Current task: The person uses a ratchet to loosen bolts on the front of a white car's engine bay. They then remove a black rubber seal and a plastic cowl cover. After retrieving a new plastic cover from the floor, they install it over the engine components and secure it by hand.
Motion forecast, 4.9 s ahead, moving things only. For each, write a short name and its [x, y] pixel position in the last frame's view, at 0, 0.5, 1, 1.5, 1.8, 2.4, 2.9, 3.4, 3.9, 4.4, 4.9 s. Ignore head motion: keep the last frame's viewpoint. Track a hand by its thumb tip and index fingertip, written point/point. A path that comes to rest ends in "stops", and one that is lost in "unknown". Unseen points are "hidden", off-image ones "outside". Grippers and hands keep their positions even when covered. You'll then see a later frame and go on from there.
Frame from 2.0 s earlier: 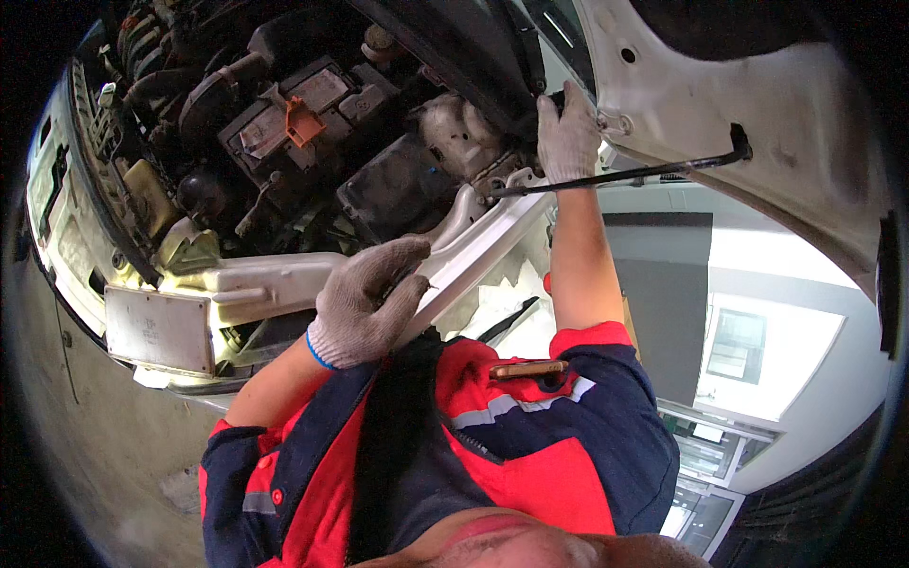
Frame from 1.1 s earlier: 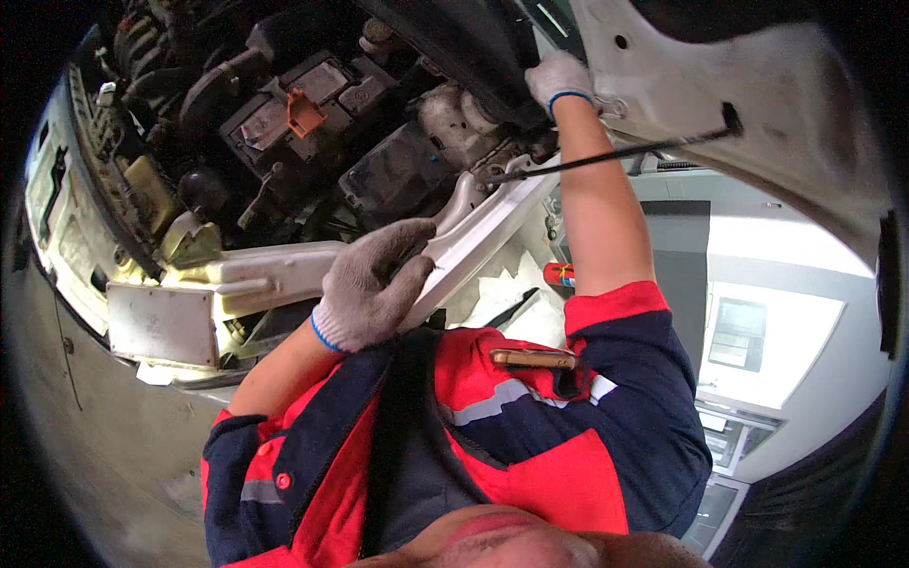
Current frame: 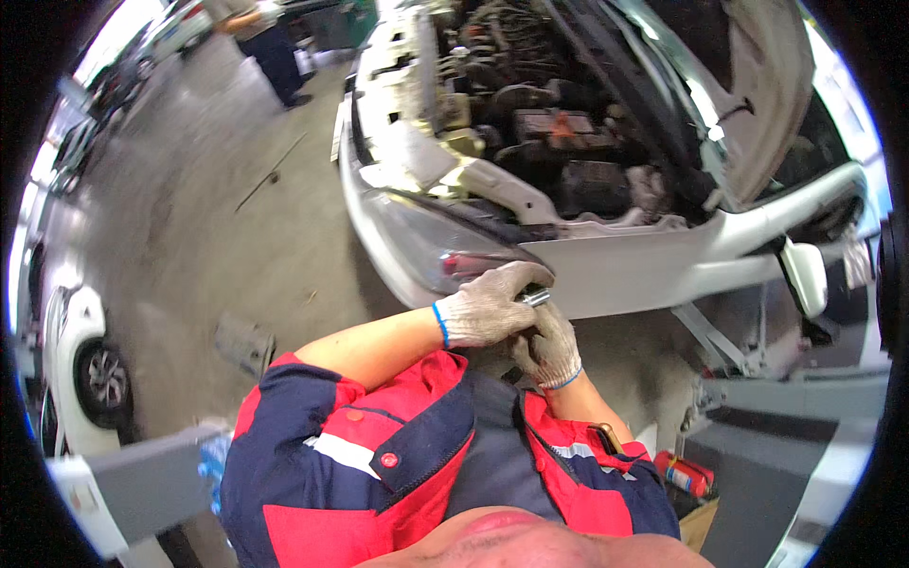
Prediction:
ratchet wrench with socket: [534, 297] [440, 273] [242, 128] [481, 53] [429, 36] hidden hidden hidden hidden hidden hidden
left hand: [529, 311]/[543, 280] [429, 291]/[456, 259] [227, 219]/[248, 220] [349, 144]/[371, 136] [310, 69]/[324, 57] [431, 51]/[437, 46] [418, 53]/[429, 45] stops
right hand: [513, 332]/[512, 304] [438, 273]/[430, 266] [383, 199]/[381, 202] [430, 154]/[430, 149] [446, 147]/[448, 146] [562, 20]/[565, 30] [646, 65]/[652, 74] stops

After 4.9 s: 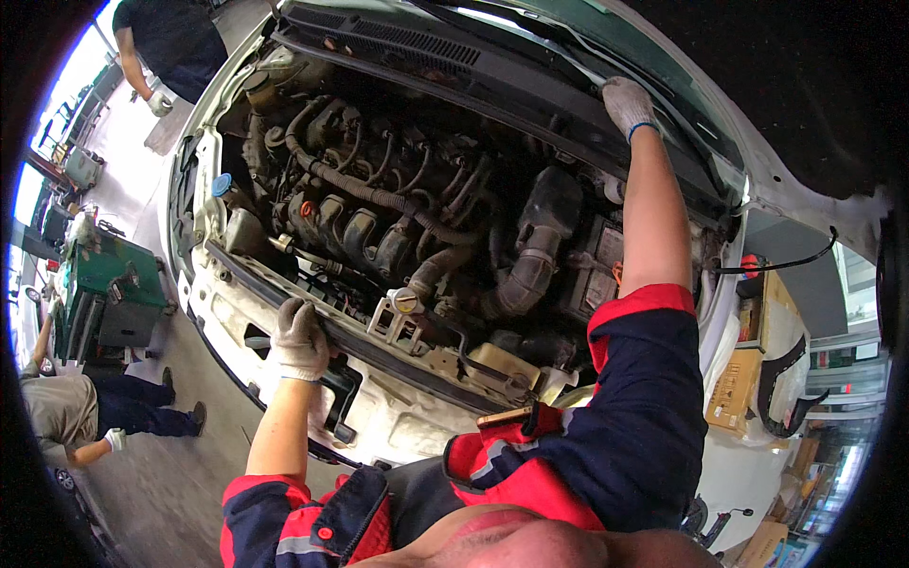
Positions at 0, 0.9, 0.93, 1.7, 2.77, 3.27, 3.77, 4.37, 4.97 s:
ratchet wrench with socket: hidden hidden hidden hidden hidden hidden [561, 121] [611, 83] [611, 84]
left hand: [311, 327]/[312, 304] [309, 326]/[312, 304] [309, 326]/[311, 304] [310, 324]/[312, 303] [309, 327]/[310, 302] [311, 324]/[312, 301] [537, 65]/[549, 62] [531, 56]/[503, 26] [532, 56]/[506, 25]
right hand: [606, 87]/[603, 85] [592, 85]/[600, 76] [592, 85]/[602, 75] [599, 82]/[607, 75] [594, 84]/[602, 79] [597, 73]/[604, 68] [549, 139]/[572, 95] [609, 87]/[611, 72] [614, 97]/[611, 90]

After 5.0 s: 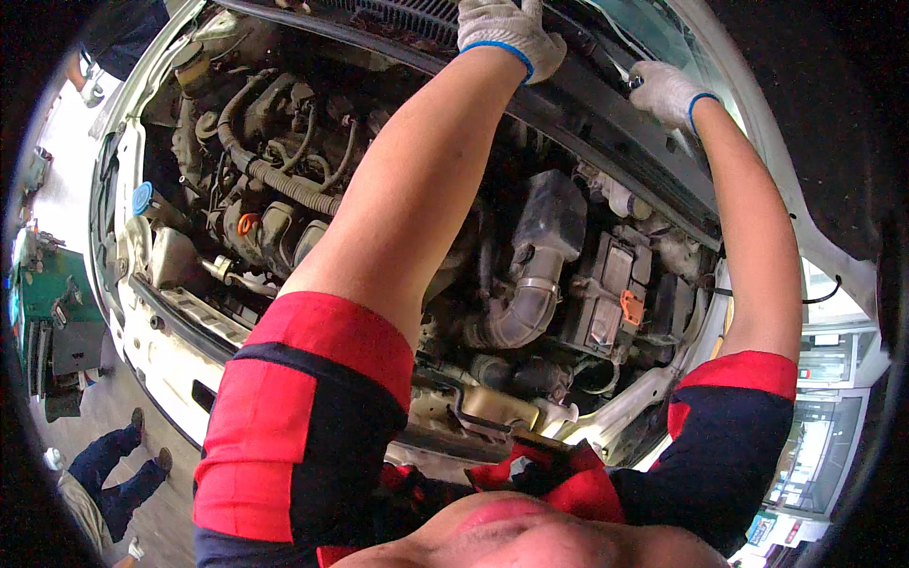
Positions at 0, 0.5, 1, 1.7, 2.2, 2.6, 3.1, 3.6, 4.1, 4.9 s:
right hand: [638, 98]/[633, 88] [642, 70]/[634, 72] [638, 86]/[640, 87] [649, 95]/[647, 93] [640, 79]/[631, 73] [629, 72]/[640, 77] [641, 71]/[646, 73] [654, 100]/[656, 93] [652, 72]/[640, 61] [663, 88]/[664, 88]

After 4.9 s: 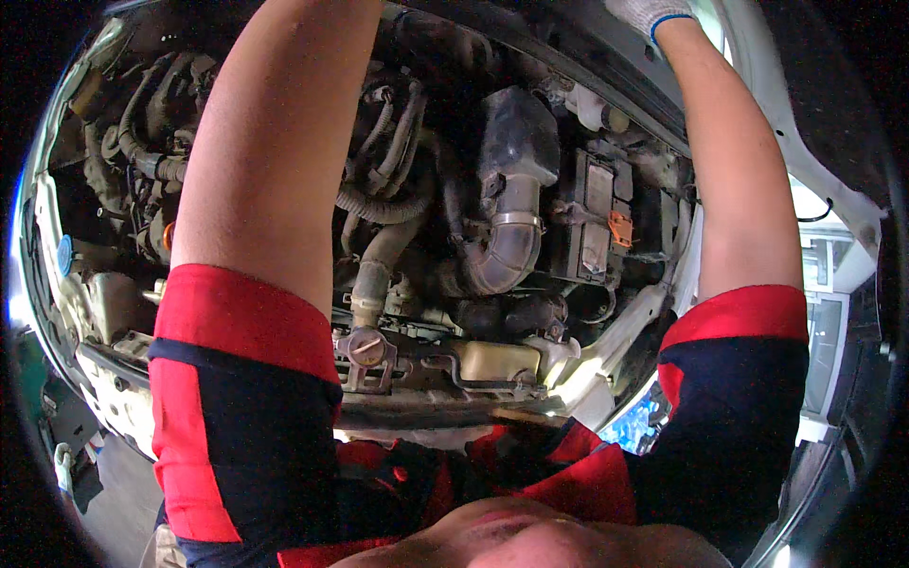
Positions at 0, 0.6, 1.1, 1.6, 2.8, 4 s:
left hand: outside outside [633, 3]/outside [627, 1]/outside outside outside
right hand: outside outside [673, 502]/[668, 500] [641, 0]/[667, 6] [682, 40]/[685, 33] [638, 396]/[625, 366]

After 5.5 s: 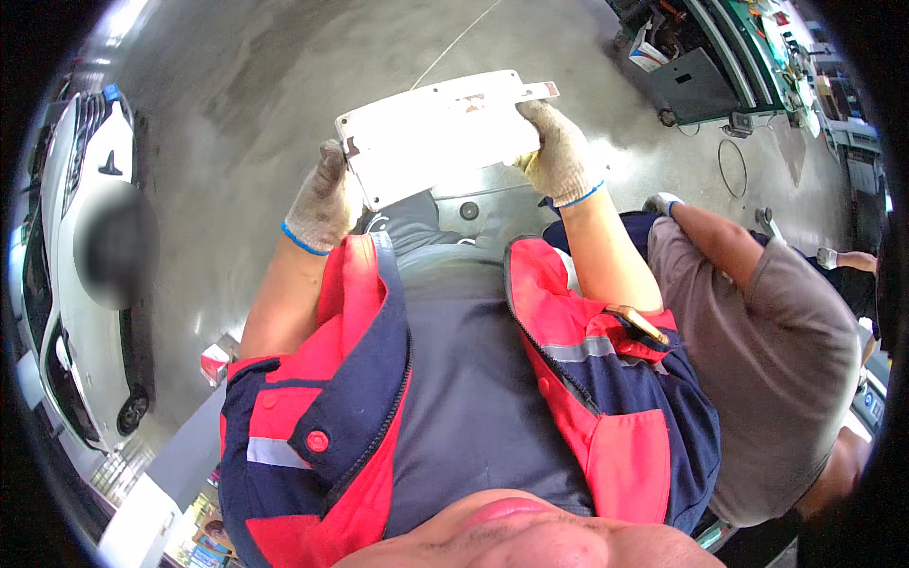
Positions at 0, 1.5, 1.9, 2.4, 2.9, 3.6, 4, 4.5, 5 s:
rectangular LED work light: [438, 138] [734, 118] [746, 137] [732, 106] [732, 106] hidden hidden hidden hidden
left hand: [323, 156]/[394, 131] [674, 47]/[663, 55] outside [679, 17]/[685, 10] [596, 277]/[606, 274] [537, 363]/[546, 355] [462, 467]/[470, 462] [451, 443]/[459, 436] [452, 451]/[458, 446]
right hand: [526, 109]/[508, 103] [746, 167]/[738, 158] [715, 166]/[715, 142] [646, 202]/[661, 204] [401, 299]/[394, 297] [347, 347]/[343, 340] [365, 387]/[362, 379] [405, 431]/[400, 421] [421, 418]/[419, 407]

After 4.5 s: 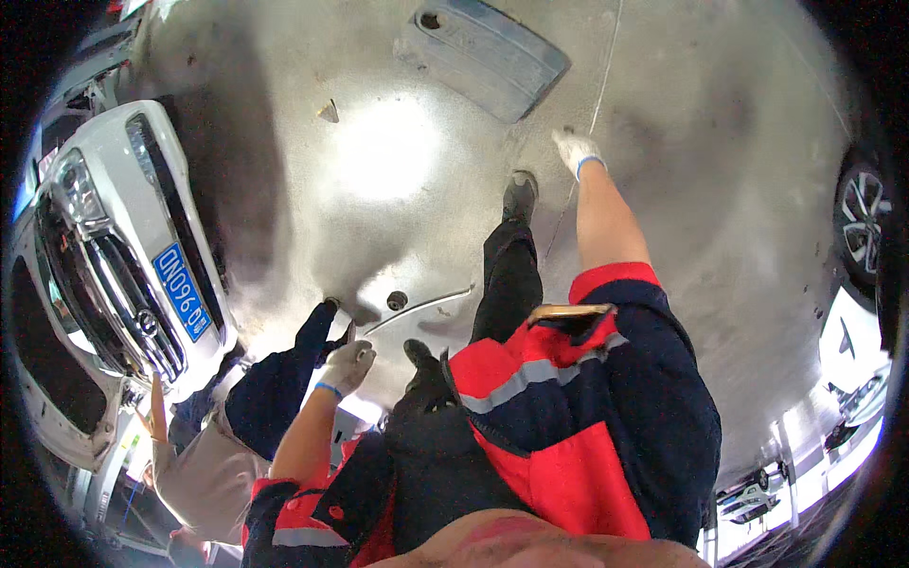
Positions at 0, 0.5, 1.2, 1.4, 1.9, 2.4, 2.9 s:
gray plastic engine cover: [483, 54] [486, 70] [308, 189] [193, 268] [103, 298] [104, 318] [100, 313]
left hand: [371, 355]/[365, 347] [359, 376]/[355, 378] [293, 375]/[300, 372] [243, 351]/[260, 348] [145, 367]/[149, 351] [126, 371]/[134, 364] [116, 359]/[115, 352]
right hand: [549, 135]/[565, 138] [524, 90]/[532, 99] [371, 145]/[372, 137] [171, 228]/[182, 204] [60, 254]/[61, 226] [68, 279]/[69, 269] [59, 295]/[63, 286]

